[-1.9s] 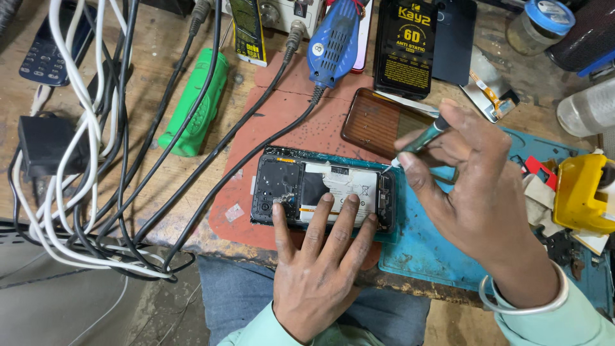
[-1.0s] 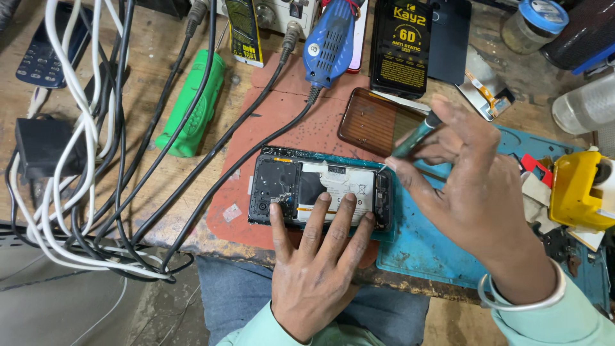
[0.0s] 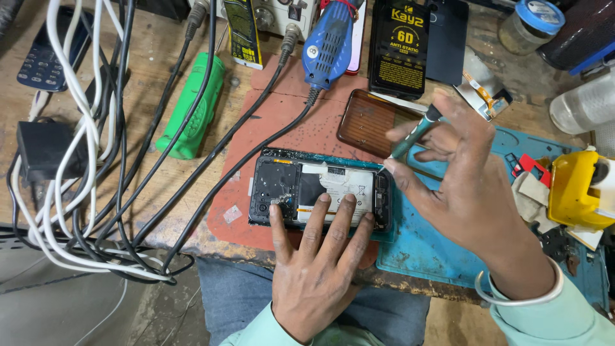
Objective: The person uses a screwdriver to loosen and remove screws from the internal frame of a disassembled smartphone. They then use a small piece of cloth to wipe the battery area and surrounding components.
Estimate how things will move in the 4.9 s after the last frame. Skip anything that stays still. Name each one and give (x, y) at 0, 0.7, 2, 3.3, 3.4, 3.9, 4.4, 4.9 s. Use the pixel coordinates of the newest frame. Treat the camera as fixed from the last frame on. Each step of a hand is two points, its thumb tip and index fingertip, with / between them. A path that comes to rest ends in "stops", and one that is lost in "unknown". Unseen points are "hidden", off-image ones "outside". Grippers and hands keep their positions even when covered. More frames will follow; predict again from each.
green precision screwdriver with black cap: (411, 138) (379, 100) (446, 252) (502, 194) (495, 189) (462, 222) (439, 227) (430, 226)
left hand: (353, 277)/(366, 217) (349, 271)/(367, 213) (370, 254)/(374, 213) (372, 269)/(387, 230) (366, 270)/(387, 230) (354, 271)/(362, 242) (366, 274)/(381, 236) (358, 267)/(390, 229)
right hand: (394, 165)/(445, 103) (371, 114)/(387, 92) (404, 235)/(432, 238) (471, 208)/(583, 179) (460, 205)/(573, 179) (430, 228)/(521, 203) (407, 233)/(491, 197) (405, 234)/(462, 191)

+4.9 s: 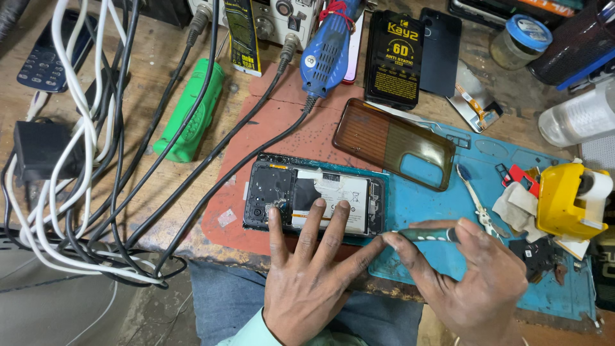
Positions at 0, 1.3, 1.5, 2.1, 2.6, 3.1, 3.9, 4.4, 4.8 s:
green precision screwdriver with black cap: (423, 235) (424, 221) (422, 222) (440, 196) (384, 112) (344, 110) (417, 180) (384, 224) (387, 241)
left hand: (352, 274)/(384, 237) (359, 271)/(385, 236) (357, 263)/(356, 242) (355, 276)/(376, 238) (350, 283)/(378, 232) stops
right hand: (398, 242)/(454, 201) (401, 235)/(466, 186) (402, 233)/(459, 184) (423, 225)/(491, 158) (359, 133)/(387, 126) (354, 130)/(364, 112) (391, 185)/(412, 178) (389, 202)/(394, 195) (387, 212)/(399, 215)

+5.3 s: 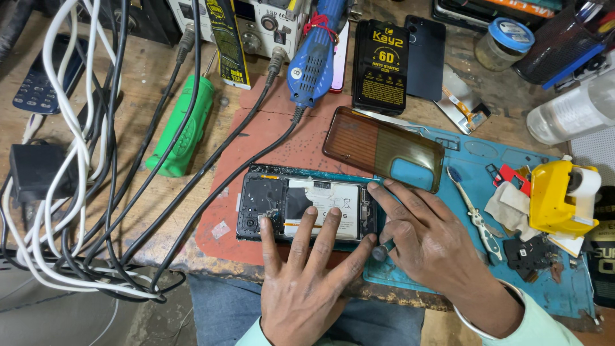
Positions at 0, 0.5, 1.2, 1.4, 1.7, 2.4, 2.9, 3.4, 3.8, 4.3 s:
green precision screwdriver with black cap: (386, 249) (448, 210) (424, 177) (422, 177) (407, 172) (404, 173) (401, 169) (404, 170) (406, 168) (420, 140)
right hand: (382, 233)/(394, 230) (414, 201)/(434, 195) (403, 192)/(465, 148) (398, 192)/(458, 145) (390, 194)/(440, 136) (388, 192)/(433, 134) (380, 187)/(429, 127) (380, 185)/(434, 127) (387, 193)/(434, 132) (404, 163)/(431, 91)

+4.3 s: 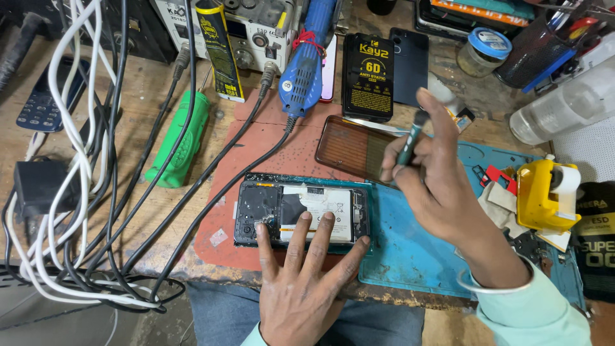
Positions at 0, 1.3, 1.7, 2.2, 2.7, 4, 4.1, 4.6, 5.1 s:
green precision screwdriver with black cap: (408, 146) (352, 147) (378, 131) (372, 242) (422, 226) (440, 241) (439, 240) (439, 241) (435, 244)
left hand: (356, 283)/(367, 239) (338, 284)/(360, 244) (330, 288)/(337, 247) (339, 285)/(339, 249) (343, 288)/(347, 245) (342, 277)/(363, 222) (347, 269)/(366, 217) (343, 286)/(359, 221) (347, 289)/(365, 237)
right hand: (394, 169)/(417, 99) (351, 154)/(356, 94) (372, 141)/(384, 89) (383, 241)/(372, 206) (410, 226)/(419, 183) (425, 240)/(423, 219) (425, 239)/(424, 221) (424, 246)/(422, 219) (421, 243)/(411, 221)

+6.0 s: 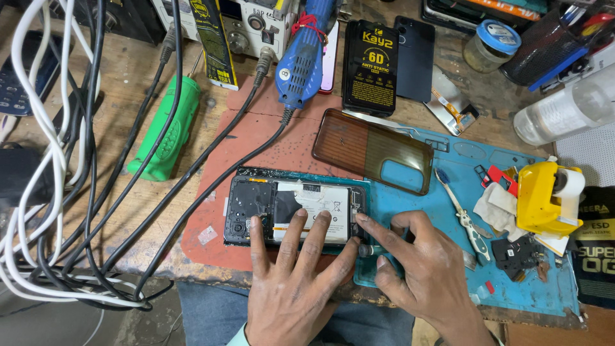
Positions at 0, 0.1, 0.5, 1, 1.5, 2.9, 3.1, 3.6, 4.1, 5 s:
green precision screwdriver with black cap: (379, 249) (379, 247) (390, 266) (377, 249) (390, 263) (379, 251) (377, 253) (378, 255) (448, 231) (413, 217)
left hand: (332, 289)/(355, 242) (335, 288)/(355, 242) (337, 276)/(352, 234) (335, 280)/(342, 236) (336, 279)/(347, 233) (334, 281)/(349, 237) (335, 282)/(349, 239) (332, 288)/(347, 239) (332, 288)/(349, 237) (333, 283)/(353, 235)
right hand: (384, 262)/(364, 217) (381, 261)/(365, 214) (391, 272)/(371, 229) (381, 265)/(363, 217) (388, 269)/(371, 225) (381, 270)/(364, 218) (381, 272)/(365, 219) (380, 271)/(365, 221) (426, 222)/(444, 209) (394, 222)/(461, 197)

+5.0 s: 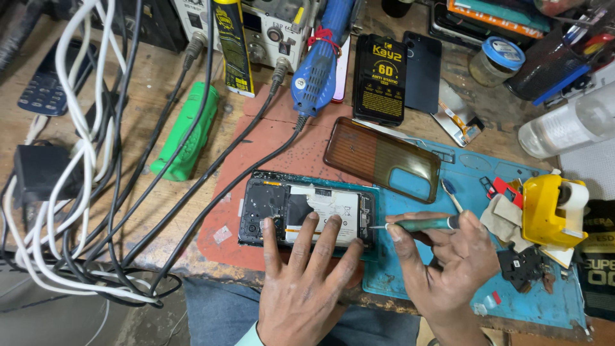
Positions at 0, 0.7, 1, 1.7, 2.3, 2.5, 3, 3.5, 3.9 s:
green precision screwdriver with black cap: (419, 225) (410, 204) (406, 206) (413, 208) (397, 209) (398, 209) (394, 212) (494, 161) (365, 127)
left hand: (338, 289)/(359, 241) (356, 272)/(374, 225) (353, 276)/(373, 226) (353, 279)/(374, 226) (347, 283)/(367, 230) (345, 286)/(365, 231) (342, 287)/(332, 234) (332, 293)/(336, 238) (335, 293)/(343, 238)
right hand: (400, 230)/(467, 207) (392, 221)/(450, 182) (388, 222)/(447, 182) (392, 221)/(454, 180) (381, 226)/(436, 186) (376, 228)/(433, 186) (378, 228)/(433, 191) (469, 172)/(476, 170) (351, 150)/(372, 130)

